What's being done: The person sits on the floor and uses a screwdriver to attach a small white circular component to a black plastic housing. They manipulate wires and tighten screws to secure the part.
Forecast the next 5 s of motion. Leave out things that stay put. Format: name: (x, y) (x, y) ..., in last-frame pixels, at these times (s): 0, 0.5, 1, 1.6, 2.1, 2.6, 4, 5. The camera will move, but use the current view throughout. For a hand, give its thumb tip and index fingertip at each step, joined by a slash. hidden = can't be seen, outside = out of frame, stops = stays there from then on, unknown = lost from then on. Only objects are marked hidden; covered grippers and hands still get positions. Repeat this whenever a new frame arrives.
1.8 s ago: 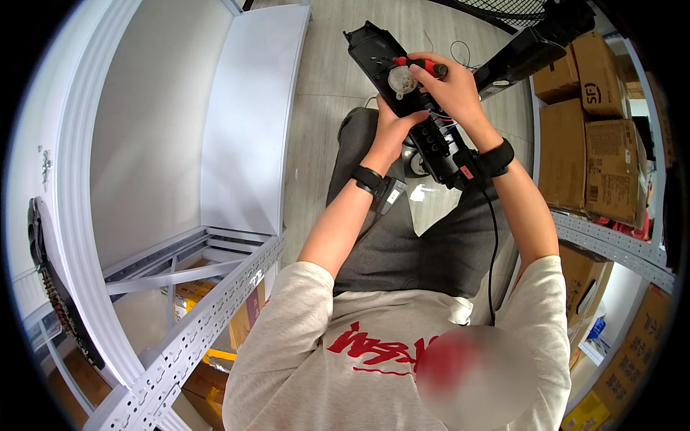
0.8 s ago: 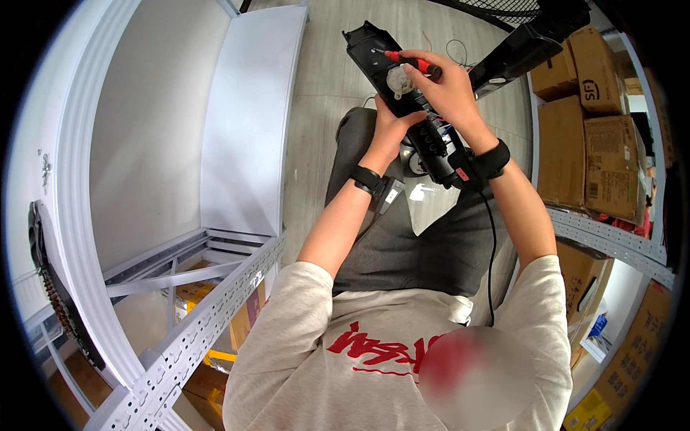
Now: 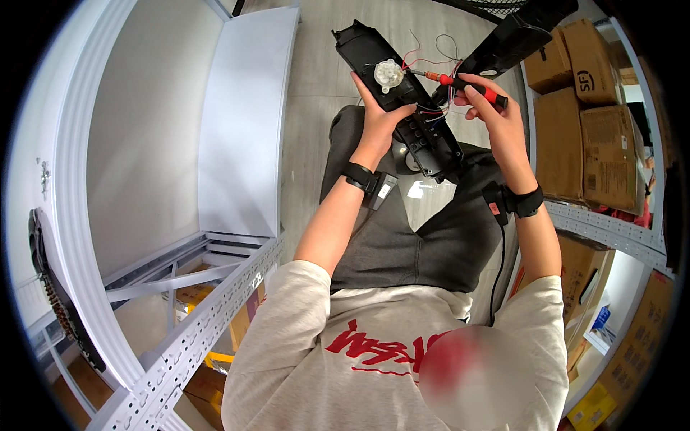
red and black screwdriver: (458, 84) (463, 103) (459, 101) (452, 96) (452, 95) (446, 94) (452, 101) (448, 103)
left hand: (414, 110)/(354, 74) (411, 105)/(353, 72) (370, 82)/(352, 69) (368, 82)/(342, 68) (375, 84)/(384, 73) (389, 91)/(391, 86) (396, 94)/(391, 87) (390, 92)/(387, 86)
right hand: (467, 89)/(459, 76) (474, 107)/(464, 96) (473, 104)/(461, 94) (467, 98)/(455, 89) (467, 96)/(454, 88) (458, 95)/(448, 86) (468, 101)/(455, 94) (459, 109)/(448, 98)

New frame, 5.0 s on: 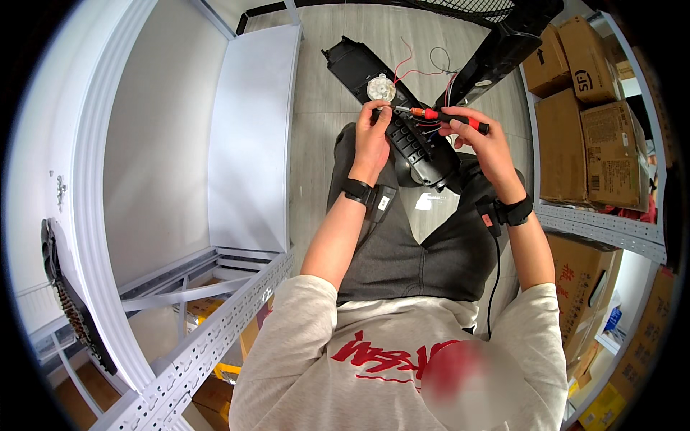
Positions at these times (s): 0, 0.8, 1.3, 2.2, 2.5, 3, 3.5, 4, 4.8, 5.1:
red and black screwdriver: (443, 116) (442, 118) (453, 109) (433, 110) (433, 109) (427, 108) (425, 103) stops
left hand: (389, 108)/(386, 102) (389, 109)/(386, 101) (404, 117)/(378, 84) (407, 118)/(384, 84) stops
right hand: (454, 121)/(443, 111) (453, 123)/(442, 112) (463, 111)/(455, 102) (434, 111)/(431, 101) (432, 108)/(431, 99) (427, 100)/(438, 80) (429, 96)/(436, 83) (420, 93)/(430, 82) (428, 97)/(443, 86) (433, 91)/(454, 87)

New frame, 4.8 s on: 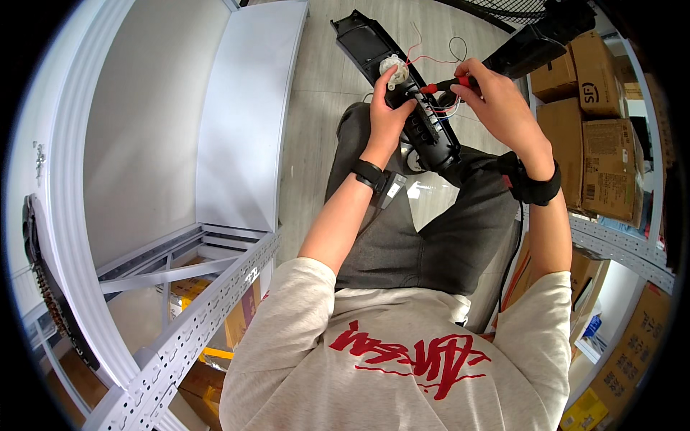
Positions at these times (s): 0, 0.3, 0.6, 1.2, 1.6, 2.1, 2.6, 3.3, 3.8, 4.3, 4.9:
red and black screwdriver: (444, 85) (443, 87) (445, 85) (446, 85) (445, 86) (446, 87) (445, 92) (445, 88) (445, 89) (441, 51) (423, 57)
right hand: (449, 86)/(464, 77) (453, 81)/(474, 79) (456, 81)/(470, 75) (462, 77)/(478, 79) (458, 78)/(475, 81) (455, 81)/(473, 81) (454, 85)/(472, 84) (461, 85)/(474, 83) (462, 86)/(476, 86) (460, 60)/(469, 52) (442, 59)/(448, 52)

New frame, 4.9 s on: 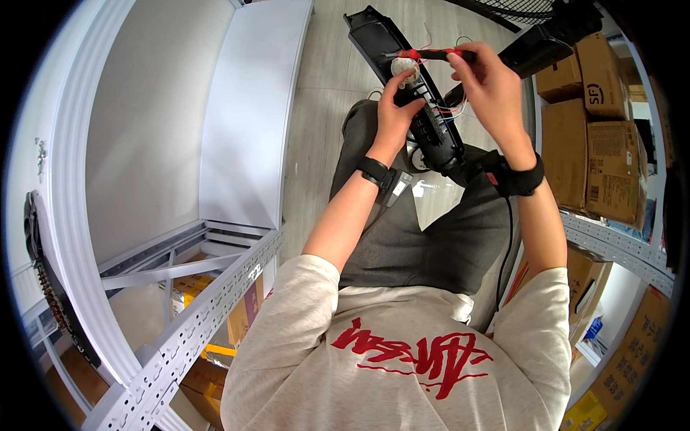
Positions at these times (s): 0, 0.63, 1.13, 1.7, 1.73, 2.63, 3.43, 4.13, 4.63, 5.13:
red and black screwdriver: (432, 55) (458, 88) (463, 90) (445, 102) (442, 102) (458, 98) (467, 94) (466, 92) (465, 93) (469, 96)
left hand: (425, 103)/(414, 73) (418, 90)/(416, 83) (418, 90)/(415, 85) (417, 93)/(416, 86) (417, 93)/(416, 86) (421, 96)/(416, 90) (407, 85)/(413, 87) (408, 85)/(409, 82) (409, 86)/(412, 82) (413, 90)/(415, 86)
right hand: (452, 58)/(457, 51) (487, 90)/(486, 87) (491, 92)/(489, 89) (464, 115)/(463, 102) (463, 117)/(459, 103) (480, 108)/(485, 94) (497, 104)/(499, 93) (495, 105)/(498, 92) (496, 105)/(497, 92) (496, 101)/(496, 98)

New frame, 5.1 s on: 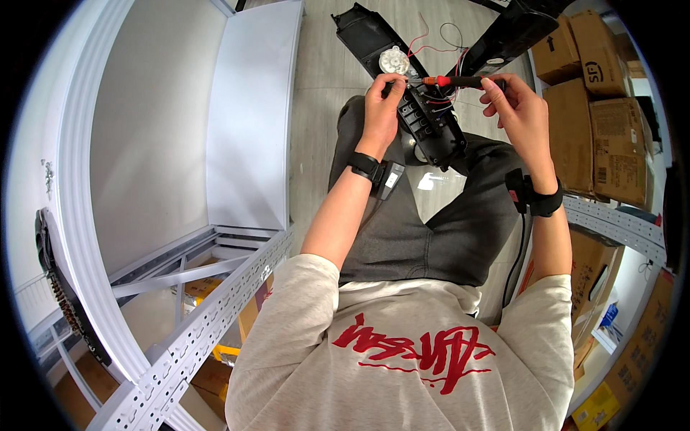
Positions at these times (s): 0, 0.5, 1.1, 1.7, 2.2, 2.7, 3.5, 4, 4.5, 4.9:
red and black screwdriver: (456, 82) (473, 85) (481, 127) (473, 129) (471, 126) (473, 126) (471, 127) stops
black plastic housing with white round timer: (405, 86) (400, 87) (396, 83) stops
left hand: (401, 81)/(403, 78) (411, 86)/(383, 56) (413, 91)/(378, 55) (412, 91)/(378, 55) (410, 90)/(378, 56) (410, 90)/(380, 56) (407, 89)/(382, 57) (409, 91)/(387, 58) stops
right hand: (483, 84)/(484, 81) (504, 92)/(505, 85) (501, 132)/(508, 123) (490, 136)/(501, 129) (487, 129)/(499, 126) (488, 124)/(498, 114) (486, 126)/(503, 123) (483, 129)/(499, 128) (487, 128)/(503, 123) (483, 127)/(493, 126)

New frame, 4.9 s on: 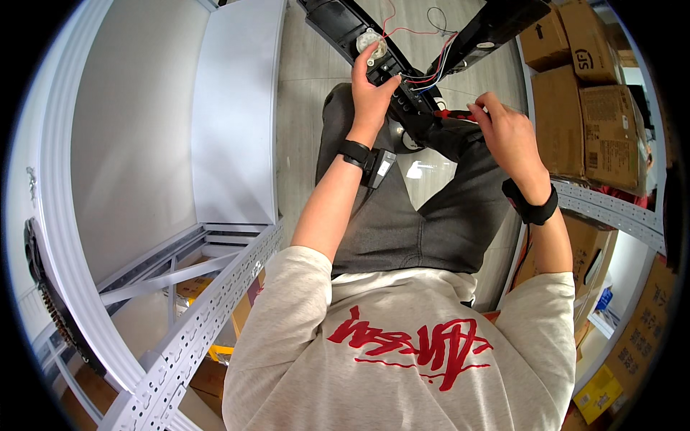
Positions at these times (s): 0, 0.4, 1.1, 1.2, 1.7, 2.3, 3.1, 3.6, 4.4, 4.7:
red and black screwdriver: (458, 114) (459, 113) (457, 112) (458, 113) (460, 117) (458, 115) (456, 117) (493, 80) (493, 10) (452, 14)
black plastic housing with white round timer: (381, 65) (380, 65) (379, 66) (377, 66) (379, 66) (379, 66) (381, 66) (372, 69) (396, 26) (410, 31)
left hand: (397, 77)/(374, 44) (397, 77)/(374, 44) (395, 78)/(374, 45) (395, 78)/(373, 45) (394, 77)/(375, 45) (396, 78)/(374, 45) (397, 78)/(377, 44) (387, 73)/(355, 37) (397, 14)/(393, 7) (413, 17)/(413, 12)
right hand: (474, 112)/(485, 110) (475, 113)/(490, 111) (472, 116)/(488, 113) (475, 118)/(491, 115) (476, 120)/(495, 119) (474, 119)/(491, 116) (469, 116)/(490, 123) (529, 80)/(525, 84) (483, 11)/(487, 18) (449, 18)/(447, 24)

